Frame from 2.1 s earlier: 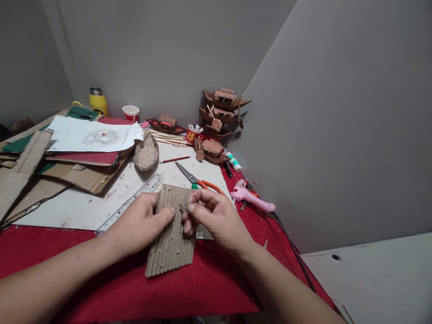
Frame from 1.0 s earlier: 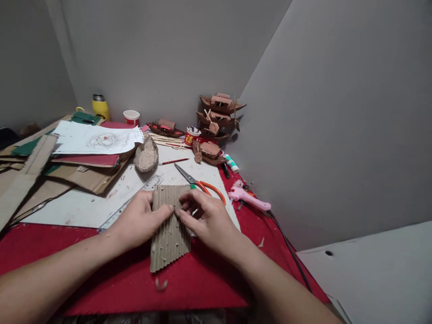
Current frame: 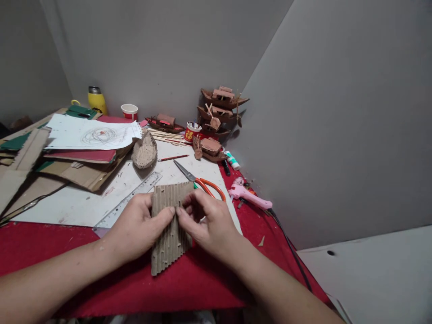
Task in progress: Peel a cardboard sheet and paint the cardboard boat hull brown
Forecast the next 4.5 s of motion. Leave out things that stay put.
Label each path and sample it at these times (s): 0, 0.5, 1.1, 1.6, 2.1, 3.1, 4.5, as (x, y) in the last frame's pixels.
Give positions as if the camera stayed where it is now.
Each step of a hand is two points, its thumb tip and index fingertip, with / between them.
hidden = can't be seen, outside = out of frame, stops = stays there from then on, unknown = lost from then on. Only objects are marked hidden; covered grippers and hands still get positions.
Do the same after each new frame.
corrugated cardboard sheet: (171, 229) (164, 228) (167, 232) (169, 235) (166, 221) (167, 232) (165, 216)
left hand: (179, 211)/(180, 219) (178, 209)/(179, 209) (178, 215)/(181, 225) (182, 218)/(183, 222) (175, 201)/(175, 198) (181, 214)/(182, 209) (172, 198)/(173, 194)
right hand: (179, 211)/(183, 211) (181, 207)/(185, 214) (177, 211)/(184, 219) (183, 210)/(194, 222) (201, 199)/(203, 214) (182, 206)/(179, 206) (217, 176)/(220, 178)

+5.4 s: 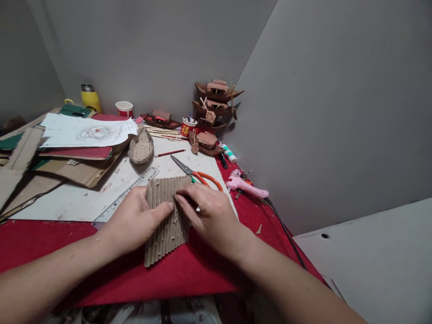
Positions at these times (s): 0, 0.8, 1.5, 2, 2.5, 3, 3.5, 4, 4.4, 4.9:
corrugated cardboard sheet: (168, 220) (170, 222) (165, 211) (165, 214) (165, 215) (165, 230) (173, 229) (169, 228) stops
left hand: (179, 205)/(183, 205) (181, 205)/(184, 200) (171, 194)/(176, 183) (175, 201)/(180, 191) (175, 200)/(180, 190) (181, 213)/(182, 208) (183, 209)/(185, 202) (182, 212)/(190, 206) (182, 214)/(186, 223) (179, 211)/(184, 214)
right hand: (179, 197)/(175, 200) (187, 189)/(192, 191) (187, 193)/(189, 197) (190, 195)/(197, 205) (186, 195)/(184, 192) (182, 199)/(176, 188) (193, 185)/(189, 184) (185, 196)/(184, 201) (188, 194)/(186, 202) (187, 193)/(188, 197)

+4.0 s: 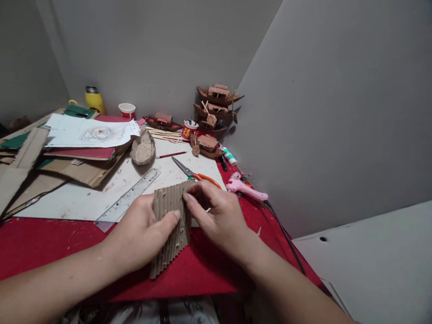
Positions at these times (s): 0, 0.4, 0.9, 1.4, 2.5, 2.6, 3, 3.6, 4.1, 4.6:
corrugated cardboard sheet: (171, 228) (173, 228) (173, 231) (173, 234) (161, 240) (162, 242) (163, 256) (169, 262) (166, 253) (170, 262)
torn brown paper scrap: hidden hidden hidden hidden (164, 254) (106, 283) stops
left hand: (185, 212)/(193, 207) (185, 214)/(189, 222) (182, 210)/(186, 214) (186, 213)/(189, 202) (170, 199)/(169, 196) (172, 199)/(170, 199) (176, 214)/(172, 214) (178, 217)/(171, 217) (178, 211)/(176, 210) (182, 213)/(178, 218)
right hand: (187, 197)/(187, 201) (190, 195)/(189, 202) (190, 194)/(191, 198) (189, 196)/(190, 202) (192, 245)/(187, 252) (182, 240)/(174, 239) (177, 213)/(173, 212) (178, 210)/(174, 214) (182, 203)/(183, 206) (180, 207)/(183, 214)

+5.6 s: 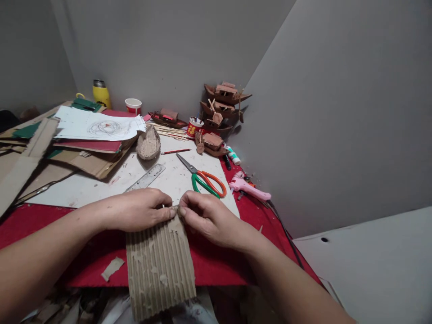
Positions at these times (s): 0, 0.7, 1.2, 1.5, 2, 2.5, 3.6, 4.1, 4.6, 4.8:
corrugated cardboard sheet: (161, 261) (166, 241) (167, 247) (170, 247) (172, 248) (172, 251) (175, 242) (172, 235) (170, 239) (169, 243)
left hand: (179, 215)/(163, 223) (180, 196)/(168, 207) (180, 198)/(169, 210) (182, 199)/(172, 211) (183, 198)/(176, 212) (182, 198)/(172, 210) (180, 194)/(171, 208) (177, 190)/(170, 203) (185, 194)/(172, 207) (184, 197)/(173, 210)
right hand: (181, 209)/(185, 217) (182, 231)/(180, 234) (178, 214)/(179, 217) (179, 212)/(179, 218) (183, 211)/(185, 218) (182, 208)/(185, 212) (185, 202)/(188, 207) (208, 193)/(208, 197) (186, 202)/(180, 200) (185, 204)/(177, 204)

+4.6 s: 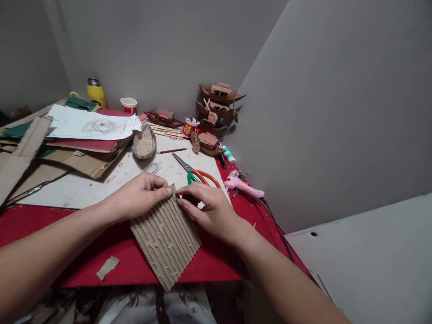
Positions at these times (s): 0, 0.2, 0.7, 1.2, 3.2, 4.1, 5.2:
corrugated cardboard sheet: (165, 237) (164, 240) (176, 257) (166, 191) (190, 159) (188, 165) (185, 175)
cardboard boat hull: (144, 143) (144, 143) (144, 143) (144, 143) hidden (145, 146) (144, 154)
left hand: (180, 192)/(167, 205) (179, 195)/(168, 208) (185, 199)/(175, 211) (154, 151)/(150, 164) unknown
right hand: (181, 200)/(175, 198) (180, 202)/(173, 202) (192, 182)/(191, 188) (190, 186)/(180, 187) (206, 155)/(200, 153) (205, 164)/(200, 160) (199, 171)/(194, 164)

